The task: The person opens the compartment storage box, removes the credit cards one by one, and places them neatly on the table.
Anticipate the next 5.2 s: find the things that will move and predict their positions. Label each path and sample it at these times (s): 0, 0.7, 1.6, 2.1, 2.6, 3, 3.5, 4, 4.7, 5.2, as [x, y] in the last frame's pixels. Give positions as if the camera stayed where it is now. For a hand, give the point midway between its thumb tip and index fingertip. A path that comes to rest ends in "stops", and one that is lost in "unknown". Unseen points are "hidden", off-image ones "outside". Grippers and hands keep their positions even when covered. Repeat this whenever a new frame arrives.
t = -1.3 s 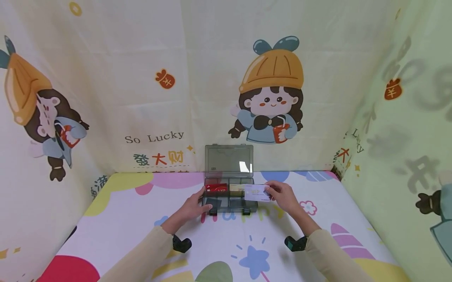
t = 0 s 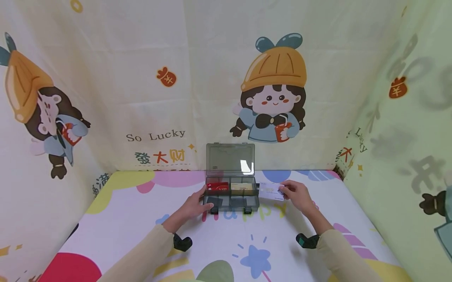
white credit card: [270, 191] [273, 198] [270, 202] [269, 202] stops
right hand: [281, 189] [282, 194] [277, 201] [275, 202] [275, 202] [275, 201] [274, 202] [270, 195] [262, 190] [257, 189]

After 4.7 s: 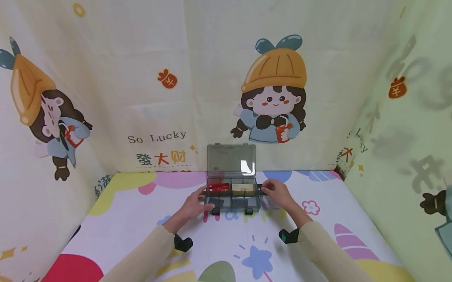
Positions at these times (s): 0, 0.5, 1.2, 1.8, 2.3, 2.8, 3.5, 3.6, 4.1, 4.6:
right hand: [263, 190] [258, 190] [252, 187] [248, 185] stops

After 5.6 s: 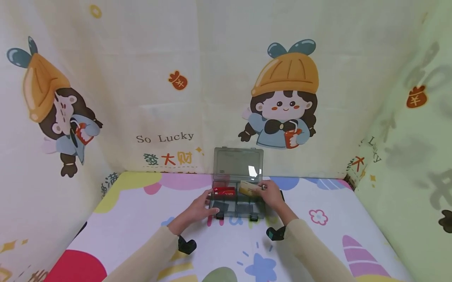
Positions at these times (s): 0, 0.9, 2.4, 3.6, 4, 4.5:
gold credit card: [250, 189] [256, 188] [268, 187] [286, 191] [290, 191] [293, 193]
right hand: [256, 192] [263, 185] [277, 185] [295, 188] [299, 188] [304, 190]

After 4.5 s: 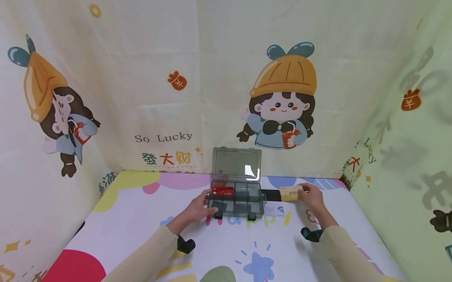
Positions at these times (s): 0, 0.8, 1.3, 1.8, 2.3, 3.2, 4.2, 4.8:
right hand: [301, 190] [302, 193] [300, 193] [287, 189] [274, 185] [253, 181] [238, 186] [231, 188]

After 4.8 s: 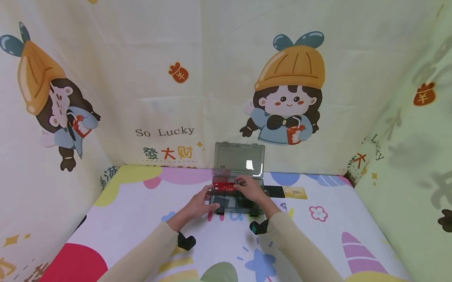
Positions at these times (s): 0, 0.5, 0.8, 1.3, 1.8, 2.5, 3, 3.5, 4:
red VIP credit card: [225, 187] [224, 188] [224, 187] [224, 187] [224, 186] [226, 184] [232, 180] [235, 182] [237, 183]
right hand: [234, 185] [231, 186] [230, 186] [230, 186] [230, 186] [233, 185] [239, 179] [242, 181] [244, 181]

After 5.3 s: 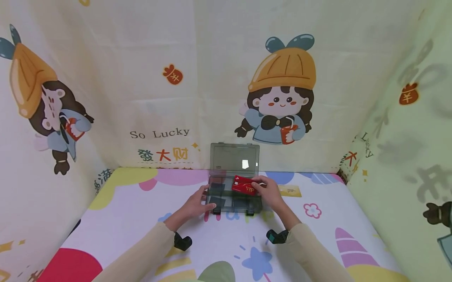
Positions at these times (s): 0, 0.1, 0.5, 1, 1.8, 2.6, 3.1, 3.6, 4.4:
red VIP credit card: [244, 186] [245, 186] [249, 187] [254, 188] [264, 189] [272, 191] [277, 192] [284, 196] [295, 202]
right hand: [251, 183] [252, 183] [257, 185] [262, 185] [272, 186] [280, 186] [285, 187] [292, 192] [303, 198]

